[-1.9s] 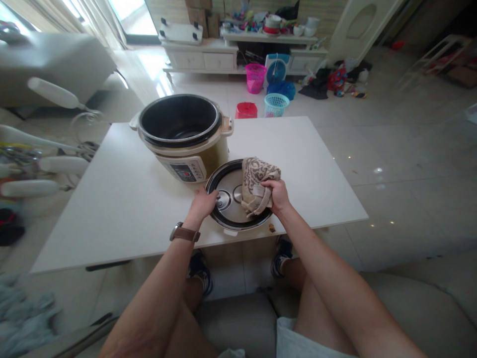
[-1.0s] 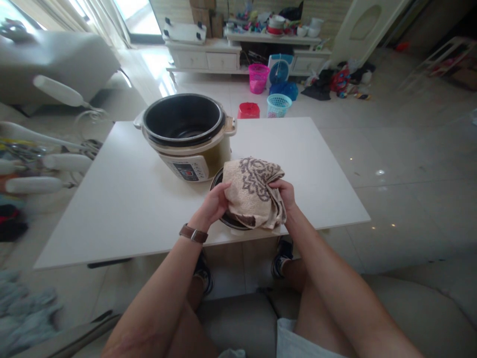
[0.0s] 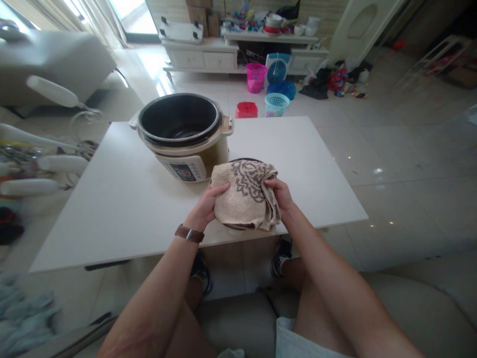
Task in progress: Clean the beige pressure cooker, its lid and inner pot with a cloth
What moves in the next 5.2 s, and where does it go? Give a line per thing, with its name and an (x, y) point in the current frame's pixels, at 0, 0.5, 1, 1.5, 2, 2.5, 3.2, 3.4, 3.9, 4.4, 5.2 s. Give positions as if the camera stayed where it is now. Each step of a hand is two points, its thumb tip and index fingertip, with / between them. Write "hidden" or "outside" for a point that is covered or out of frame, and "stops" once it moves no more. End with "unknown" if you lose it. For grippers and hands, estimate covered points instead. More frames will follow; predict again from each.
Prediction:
beige patterned cloth: (244, 194) (243, 194) (246, 179) (225, 182) (233, 187) (223, 186) (227, 192) (236, 202) (238, 201) (237, 202) (240, 182)
left hand: (230, 186)/(232, 181) (229, 184)/(230, 179) (224, 179)/(214, 172) (218, 177)/(227, 173) (227, 180)/(235, 176) (209, 174)/(220, 169) (213, 181)/(224, 176) (231, 191)/(235, 190) (246, 241)/(255, 204) (238, 232)/(250, 210) (231, 196)/(231, 183)
right hand: (263, 183)/(252, 175) (261, 181)/(251, 175) (251, 187)/(254, 182) (242, 214)/(228, 194) (252, 180)/(256, 186) (268, 181)/(274, 174) (271, 184)/(273, 173) stops

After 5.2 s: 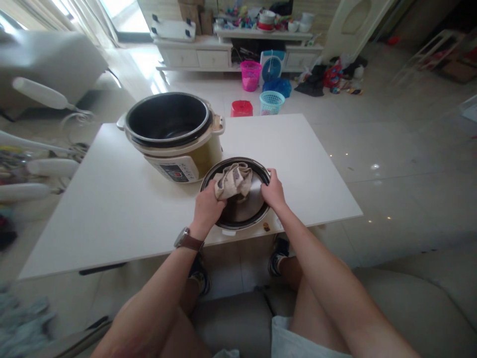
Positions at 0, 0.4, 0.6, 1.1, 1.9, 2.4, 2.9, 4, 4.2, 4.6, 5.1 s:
beige patterned cloth: (233, 182) (235, 181) (238, 179) (240, 201) (244, 193) (234, 174) (238, 205) (229, 195) (237, 195) (226, 185) (232, 193)
left hand: (224, 196)/(224, 183) (223, 189)/(228, 175) (226, 192)/(231, 171) (231, 206)/(242, 201) (239, 206)/(252, 197) (230, 194)/(239, 176) (224, 213)/(235, 215) (234, 214)/(240, 201) (237, 199)/(244, 189) (217, 206)/(234, 190) (228, 208)/(241, 186)
right hand: (262, 185)/(263, 172) (261, 187)/(262, 172) (258, 187)/(260, 173) (264, 175)/(261, 174) stops

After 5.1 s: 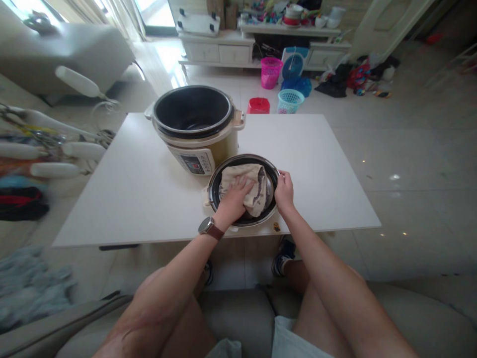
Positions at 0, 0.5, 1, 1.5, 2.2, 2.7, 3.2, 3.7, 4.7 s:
beige patterned cloth: (245, 189) (254, 190) (240, 173) (244, 186) (246, 183) (246, 183) (247, 184) (237, 164) hidden
left hand: (239, 204)/(254, 184) (242, 206)/(262, 204) (228, 183)/(233, 164) (236, 212)/(253, 186) (240, 194)/(249, 186) (244, 192)/(245, 188) (244, 199)/(249, 189) (229, 178)/(228, 171) unknown

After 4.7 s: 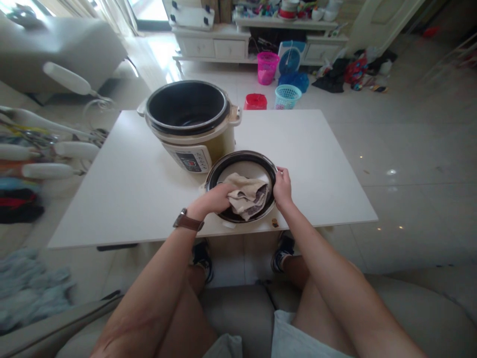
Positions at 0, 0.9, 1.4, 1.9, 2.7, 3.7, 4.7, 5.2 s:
beige patterned cloth: hidden (246, 182) (246, 180) (244, 177) (250, 191) (244, 185) (215, 176) (215, 180)
round pressure cooker lid: (241, 187) (242, 187) (243, 187) (242, 186) (243, 188) (242, 187) (304, 164) (296, 150)
right hand: (279, 170)/(275, 170) (279, 170)/(275, 170) (279, 169)/(275, 170) (279, 170)/(275, 170) (280, 170)/(275, 170) (277, 169)/(275, 169) (330, 170)/(331, 171) (312, 161)/(319, 167)

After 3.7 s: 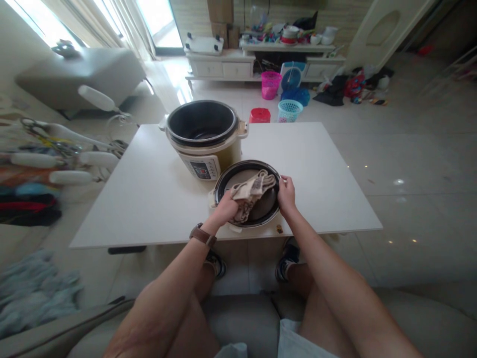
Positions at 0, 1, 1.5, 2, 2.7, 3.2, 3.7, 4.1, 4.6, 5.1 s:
beige patterned cloth: (250, 192) (223, 183) (223, 186) (231, 189) (228, 193) (217, 189) (211, 188) (209, 188) (207, 186) (253, 187)
round pressure cooker lid: (247, 194) (306, 172) (298, 160) (294, 152) stops
gold inner pot with black interior: (202, 124) (202, 124) (202, 124) (202, 124) (202, 125) (203, 124) (204, 121) (215, 81) (276, 184) (278, 205)
left hand: (245, 197)/(251, 185) (220, 180)/(226, 173) (223, 187)/(228, 183) (229, 188)/(235, 183) (229, 189)/(231, 185) (217, 186)/(219, 182) (209, 184)/(210, 181) (208, 186)/(208, 183) (208, 183)/(204, 180) (250, 211)/(256, 195)
right hand: (280, 177)/(278, 178) (331, 178)/(332, 179) (314, 169)/(321, 176) (310, 161)/(316, 165) (201, 145)/(206, 143) (200, 137)/(206, 141) (189, 135)/(203, 140) (214, 49)/(243, 82) (291, 161)/(307, 177) (280, 178)/(296, 192)

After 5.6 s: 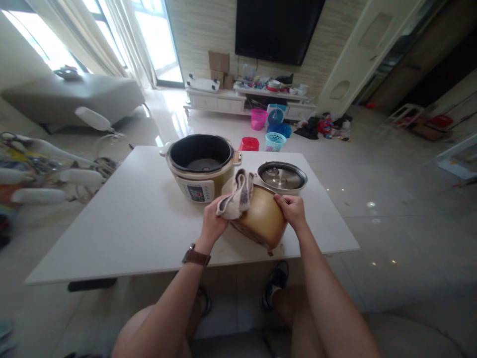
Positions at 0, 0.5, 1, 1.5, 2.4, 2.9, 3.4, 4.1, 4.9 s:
beige patterned cloth: (236, 195) (236, 193) (258, 206) (234, 193) (239, 194) (229, 192) (219, 193) (227, 194) (229, 194)
gold inner pot with black interior: (261, 214) (262, 213) (272, 218) (260, 211) stops
left hand: (231, 209)/(235, 198) (235, 204)/(237, 200) (256, 221)/(263, 206) (231, 207)/(232, 197) (234, 205)/(236, 193) (225, 204)/(227, 196) (220, 200)/(218, 194) (222, 206)/(225, 200) (226, 206)/(228, 198)
right hand: (274, 194)/(288, 208) (279, 187)/(285, 205) (278, 186)/(282, 204) (273, 187)/(283, 204) stops

